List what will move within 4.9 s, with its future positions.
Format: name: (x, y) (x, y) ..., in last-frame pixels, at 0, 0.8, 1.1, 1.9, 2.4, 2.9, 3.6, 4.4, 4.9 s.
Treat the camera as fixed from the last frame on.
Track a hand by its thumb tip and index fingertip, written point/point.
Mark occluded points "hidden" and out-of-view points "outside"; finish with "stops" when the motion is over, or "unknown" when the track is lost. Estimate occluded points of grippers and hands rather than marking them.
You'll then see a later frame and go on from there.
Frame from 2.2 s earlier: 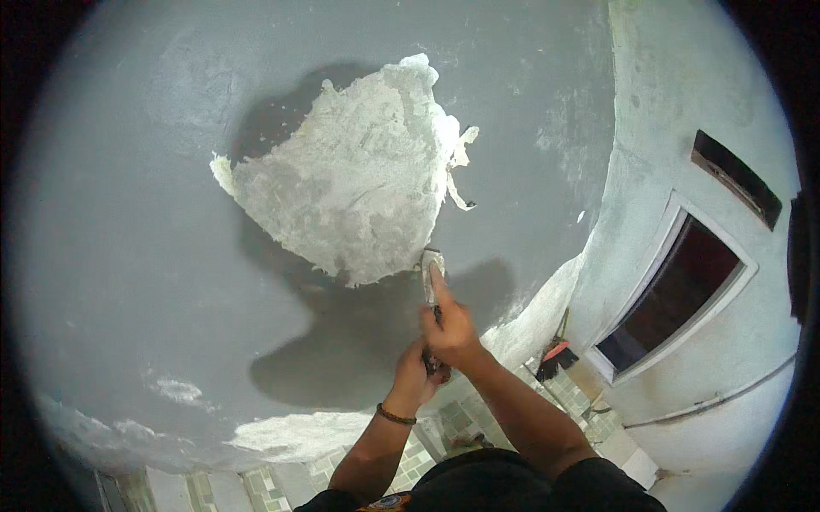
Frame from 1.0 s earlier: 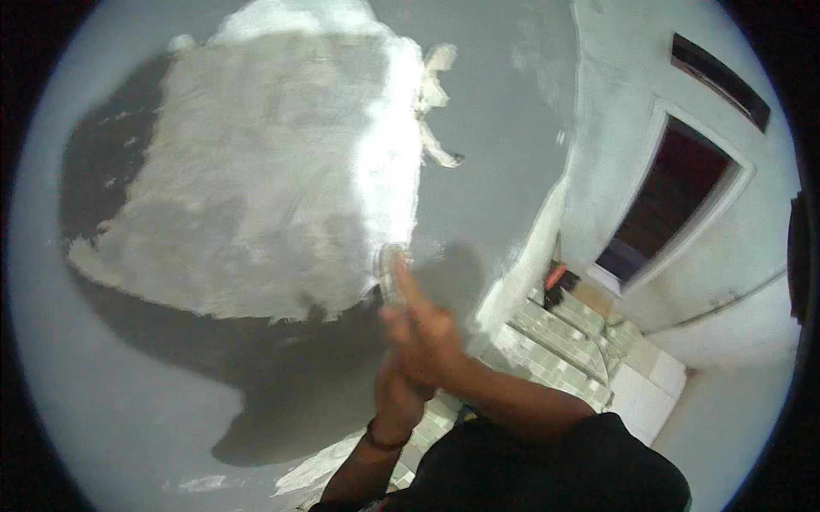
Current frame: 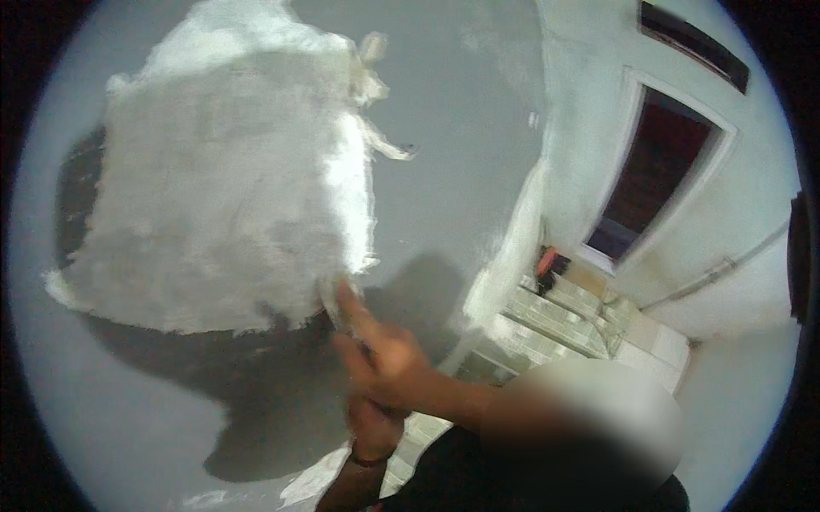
metal paint scraper: (346, 330) (350, 290) (339, 295) (328, 331) (317, 263) (344, 372) (336, 358) (337, 357) (336, 364)
left hand: (346, 366)/(378, 356) (401, 361)/(388, 334) (371, 359)/(392, 338) (400, 379)/(374, 353) (330, 317)/(372, 319) (387, 406)/(376, 387) (394, 410)/(370, 383) (389, 408)/(382, 390) (384, 404)/(390, 399)
right hand: (337, 334)/(343, 266) (338, 312)/(343, 238) (328, 313)/(334, 234) (309, 329)/(298, 256) (301, 270)/(306, 189) (331, 388)/(322, 321) (323, 381)/(317, 316) (330, 378)/(319, 319) (323, 383)/(315, 320)

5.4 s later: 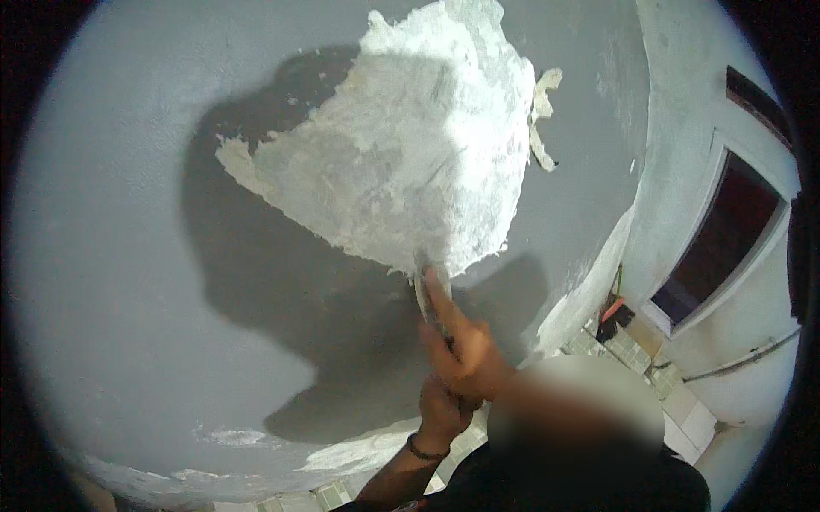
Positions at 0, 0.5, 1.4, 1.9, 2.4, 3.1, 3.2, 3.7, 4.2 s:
metal paint scraper: (434, 321) (436, 316) (477, 288) (474, 292) (481, 292) (477, 289) (480, 284) (484, 283) (492, 284)
left hand: (460, 377)/(465, 374) (459, 369)/(461, 362) (476, 344)/(483, 342) (457, 334)/(479, 333) (475, 331)/(485, 332) (473, 333)/(485, 335) (462, 328)/(484, 333) (474, 331)/(487, 339) (479, 314)/(500, 323)
right hand: (426, 333)/(437, 270) (427, 320)/(445, 257) (470, 293)/(491, 245) (470, 294)/(487, 253) (478, 283)/(504, 232) (473, 293)/(491, 245) (470, 293)/(484, 246) (478, 281)/(494, 235) (484, 269)/(507, 218)

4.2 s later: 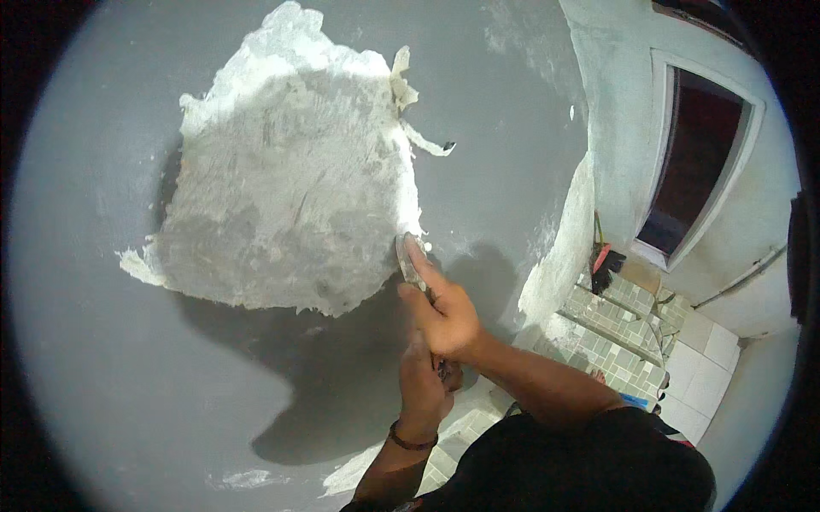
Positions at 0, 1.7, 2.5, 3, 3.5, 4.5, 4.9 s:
metal paint scraper: (419, 289) (420, 248) (425, 288) (430, 293) (432, 287) (428, 267) (428, 247)
left hand: (417, 321)/(444, 323) (415, 297)/(444, 306) (418, 329)/(447, 326) (424, 309)/(455, 299) (427, 313)/(456, 302) (420, 294)/(451, 294) (420, 291)/(452, 289)
right hand: (403, 279)/(414, 221) (407, 252)/(416, 205) (413, 306)/(427, 253) (410, 295)/(423, 239) (414, 300)/(419, 241) (410, 274)/(414, 211) (413, 265)/(417, 203)

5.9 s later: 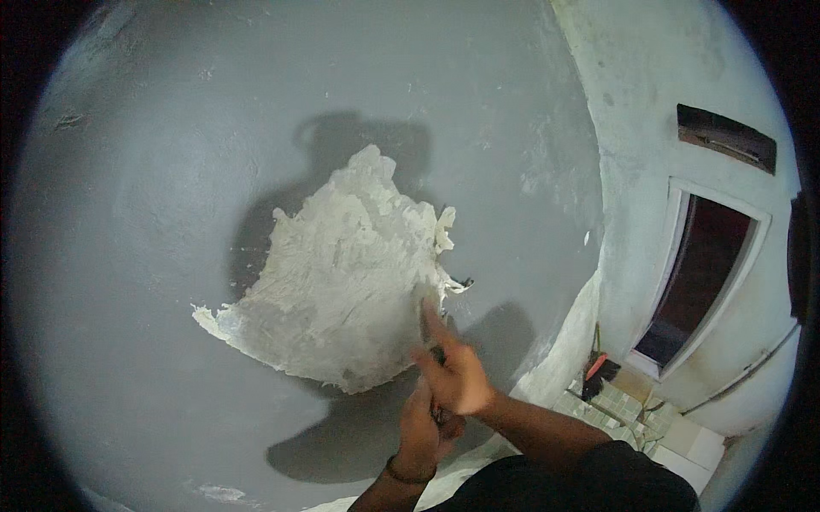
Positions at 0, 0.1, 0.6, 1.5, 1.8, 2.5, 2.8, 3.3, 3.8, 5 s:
metal paint scraper: (433, 348) (430, 350) (425, 349) (451, 345) (446, 354) (439, 329) (438, 329) (435, 325) (435, 332) (431, 307)
left hand: (419, 373)/(442, 389) (415, 373)/(439, 388) (410, 375)/(433, 394) (444, 376)/(472, 385) (448, 381)/(470, 397) (426, 368)/(450, 386) (424, 369)/(441, 395) (418, 358)/(441, 380) (418, 355)/(436, 381) (415, 341)/(442, 355)
right hand: (414, 354)/(429, 303) (411, 350)/(428, 296) (410, 353)/(424, 300) (445, 341)/(449, 297) (441, 354)/(446, 309) (430, 344)/(440, 294) (427, 343)/(436, 292) (418, 332)/(435, 276) (422, 332)/(431, 280) (418, 319)/(425, 264)

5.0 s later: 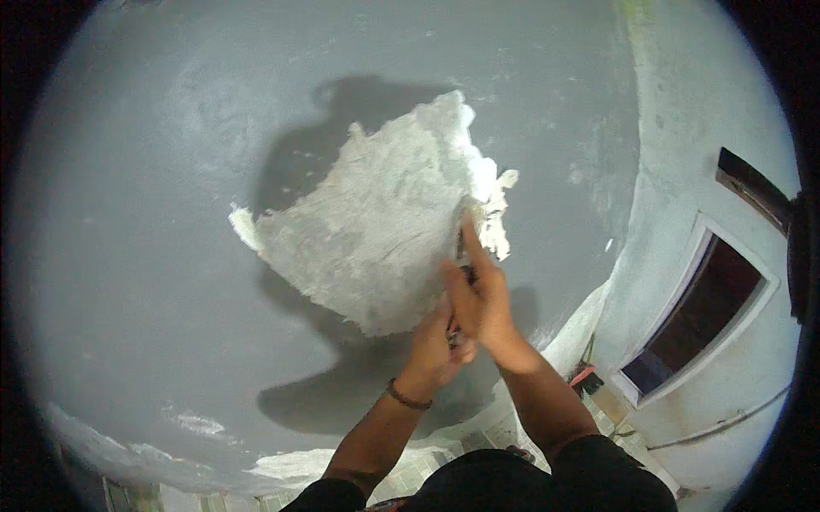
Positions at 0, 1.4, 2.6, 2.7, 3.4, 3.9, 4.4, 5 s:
metal paint scraper: (465, 265) (400, 375) (411, 360) (406, 371) (422, 354) (428, 354) (436, 341) (437, 340)
left hand: (440, 297)/(463, 316) (421, 430)/(413, 403) (387, 392)/(401, 404) (388, 393)/(405, 398) (400, 383)/(415, 390) (408, 377)/(419, 394) (411, 378)/(424, 389) (414, 376)/(433, 372)
right hand: (451, 274)/(469, 222) (382, 380)/(399, 335) (395, 368)/(420, 331) (396, 369)/(423, 331) (410, 359)/(436, 324) (417, 353)/(442, 315) stops

